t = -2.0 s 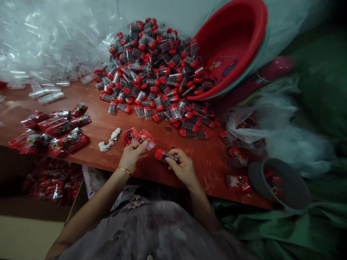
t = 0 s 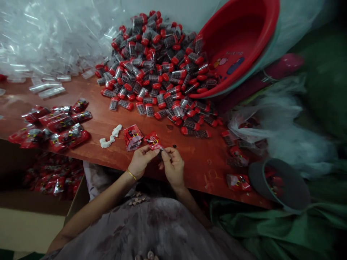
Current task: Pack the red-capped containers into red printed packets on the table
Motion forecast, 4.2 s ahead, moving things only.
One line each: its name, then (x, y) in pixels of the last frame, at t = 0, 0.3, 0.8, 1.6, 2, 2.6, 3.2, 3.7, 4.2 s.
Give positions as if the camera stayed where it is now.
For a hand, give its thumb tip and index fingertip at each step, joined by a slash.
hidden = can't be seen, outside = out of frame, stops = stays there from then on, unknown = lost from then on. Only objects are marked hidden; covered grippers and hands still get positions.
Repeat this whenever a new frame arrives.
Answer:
red printed packet: (154, 142) (157, 148) (155, 141) (150, 141) (144, 142) (64, 134) stops
red printed packet: (133, 136) (133, 136) (133, 136) (133, 136) (133, 136) (133, 136) (133, 136) (131, 136) (142, 133)
left hand: (162, 150)/(159, 150) (164, 157)/(162, 156) (160, 150)/(159, 149) (153, 144)/(155, 150) (151, 144)/(155, 148) (106, 127)/(108, 125) (127, 133)/(125, 128) (134, 135)/(135, 133) (145, 137)/(144, 136)
right hand: (162, 153)/(162, 154) (163, 149)/(163, 140) (163, 156)/(159, 160) (156, 152)/(155, 161) (149, 149)/(150, 160) (182, 135)/(187, 128) (177, 138)/(181, 130) (170, 140)/(174, 133) (150, 137)/(146, 141)

